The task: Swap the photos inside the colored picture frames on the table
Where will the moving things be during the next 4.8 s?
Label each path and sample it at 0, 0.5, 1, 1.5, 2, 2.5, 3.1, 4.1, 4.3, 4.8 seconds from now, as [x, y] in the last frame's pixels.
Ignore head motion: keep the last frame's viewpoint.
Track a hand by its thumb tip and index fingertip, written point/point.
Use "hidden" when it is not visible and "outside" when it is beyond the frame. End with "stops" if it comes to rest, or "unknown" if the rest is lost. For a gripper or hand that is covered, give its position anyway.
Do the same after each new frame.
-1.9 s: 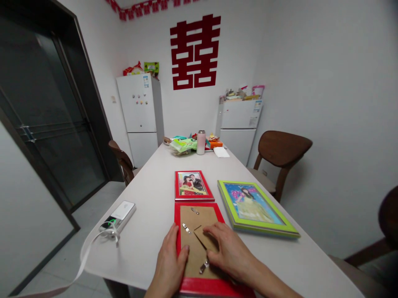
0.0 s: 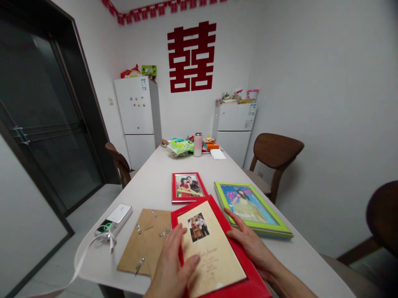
red picture frame (purple wedding photo): [208, 247] [201, 245] [201, 248] [199, 243] stops
brown backing board with stand: [147, 241] [147, 241] [147, 241] [147, 241] [147, 241] [147, 241] [147, 241] [143, 241] [147, 242] [140, 236]
purple wedding photo with cream back: [207, 246] [172, 242] [170, 248] [171, 248] [169, 221] [206, 242] [203, 242] [198, 245] [200, 242] [200, 242]
left hand: [192, 257]/[185, 229] [173, 250]/[168, 224] [148, 260]/[145, 240] [157, 276]/[161, 248] [158, 254]/[162, 232] [179, 255]/[172, 232] [188, 287]/[189, 251] [137, 270]/[135, 250] [139, 273]/[136, 253] [138, 269]/[134, 241]
right hand: [226, 228]/[225, 210] [220, 232]/[219, 212] [222, 237]/[220, 227] [194, 237]/[191, 224] [183, 219]/[180, 215] [215, 222]/[207, 212] [209, 222]/[206, 215] [200, 232]/[199, 224] [172, 255]/[170, 237] [159, 256]/[156, 222]

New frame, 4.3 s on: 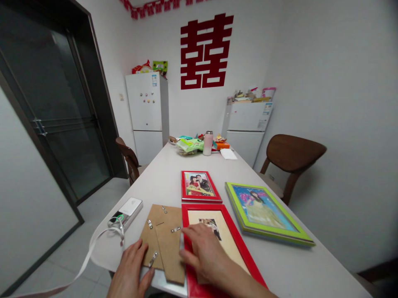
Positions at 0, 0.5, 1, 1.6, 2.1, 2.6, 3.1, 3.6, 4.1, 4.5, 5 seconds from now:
red picture frame (purple wedding photo): [215, 246] [215, 246] [215, 246] [215, 246] [215, 246] [215, 246] [215, 246] [215, 246] [215, 246] [214, 239] [237, 220]
brown backing board with stand: [162, 236] [157, 230] [216, 247] [214, 236] [212, 236] [212, 236] [212, 236] [212, 236] [212, 236] [211, 237] hidden
left hand: [150, 266]/[147, 246] [150, 261]/[146, 234] [207, 288]/[205, 250] [218, 286]/[209, 249] [214, 290]/[209, 270] [215, 288]/[207, 270] [211, 289]/[207, 269] [210, 292]/[208, 269] [213, 291]/[206, 269] [215, 294]/[208, 264] unknown
right hand: [184, 252]/[182, 234] [172, 251]/[169, 217] [246, 268]/[228, 245] [237, 263]/[225, 242] [231, 244]/[225, 235] [231, 235]/[226, 235] [224, 275]/[214, 273] [204, 234]/[197, 232] [203, 217]/[199, 218] [205, 205]/[206, 209] unknown

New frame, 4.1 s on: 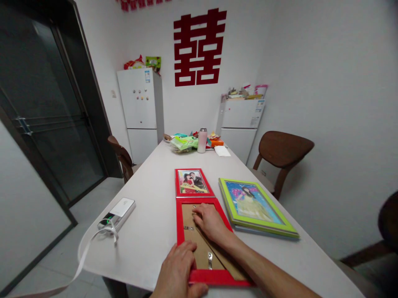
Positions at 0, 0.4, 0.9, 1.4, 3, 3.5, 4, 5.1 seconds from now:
red picture frame (purple wedding photo): [206, 238] [205, 238] [227, 217] [247, 199] [255, 200] stops
purple wedding photo with cream back: hidden hidden hidden [239, 196] [255, 200] stops
red picture frame (red-dress couple photo): [193, 182] [193, 182] [193, 182] [193, 182] hidden [219, 226] hidden [207, 234]
photo of couple in red dress and suit: [193, 181] [193, 181] [193, 181] [193, 181] hidden [201, 224] hidden hidden
right hand: [195, 216]/[192, 217] [198, 204]/[199, 208] unknown

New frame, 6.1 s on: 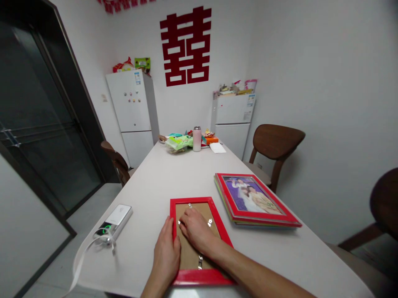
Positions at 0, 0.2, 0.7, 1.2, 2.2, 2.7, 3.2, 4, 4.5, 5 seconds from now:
brown backing board with stand: [199, 236] [199, 236] [199, 236] [199, 236] [137, 242] [144, 243] [131, 247] stops
photo of couple in red dress and suit: hidden hidden hidden hidden [199, 232] [199, 233] [199, 233] [163, 228] [164, 235] [164, 236]
left hand: [175, 236]/[172, 218] [176, 236]/[173, 218] [175, 233]/[173, 215] [175, 231]/[173, 214] [132, 231]/[131, 238] [155, 242]/[152, 224] [181, 253]/[176, 231] [153, 235]/[144, 214] [145, 254]/[141, 235] [154, 259]/[154, 236]
right hand: [183, 222]/[183, 225] [190, 211]/[191, 212] [197, 222]/[188, 213] [199, 245]/[195, 233] [223, 235]/[220, 221] [229, 232]/[222, 212] [223, 234]/[216, 214] [217, 227]/[213, 207] [222, 233]/[217, 223] [181, 227]/[180, 219]

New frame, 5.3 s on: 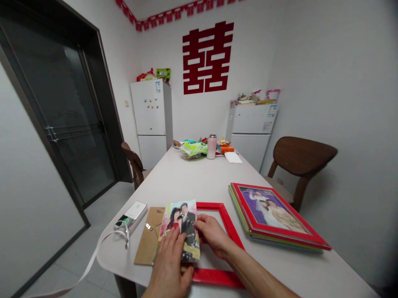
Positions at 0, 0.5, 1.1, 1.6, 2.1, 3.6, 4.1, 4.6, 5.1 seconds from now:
red picture frame (red-dress couple photo): [213, 241] [213, 241] [213, 241] [213, 241] [213, 241] [218, 236] [205, 235] stops
brown backing board with stand: [152, 234] [152, 234] [152, 234] [152, 234] [160, 235] [217, 233] [205, 233] stops
photo of couple in red dress and suit: [178, 232] [198, 225] [212, 234] [210, 238] [211, 238] hidden hidden hidden hidden
left hand: [183, 264]/[186, 234] [184, 229]/[185, 218] [194, 261]/[194, 239] [192, 266]/[192, 241] [149, 269]/[148, 243] [225, 286]/[203, 233] [208, 292]/[202, 243] [204, 283]/[203, 268] [203, 279]/[202, 266]
right hand: [190, 222]/[188, 223] [213, 219]/[206, 212] [221, 220]/[213, 212] [218, 223]/[222, 216] [160, 267]/[165, 238] [241, 245]/[228, 228] [222, 251]/[214, 239] [222, 231]/[217, 230] [222, 227]/[219, 232]

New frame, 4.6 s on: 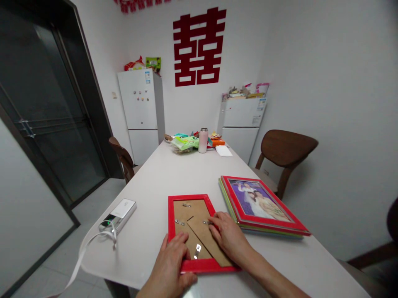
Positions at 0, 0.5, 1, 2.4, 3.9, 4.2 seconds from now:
red picture frame (red-dress couple photo): [197, 231] [197, 231] [197, 231] [197, 231] [226, 203] [257, 188]
left hand: [192, 280]/[192, 264] [192, 276]/[191, 262] [190, 273]/[191, 261] [189, 274]/[191, 254] [227, 240]/[217, 221] [252, 196]/[232, 180]
right hand: [211, 225]/[207, 224] [212, 221]/[208, 225] [213, 222]/[208, 225] [176, 221]/[178, 226] [227, 205]/[215, 214] [272, 185]/[265, 185]

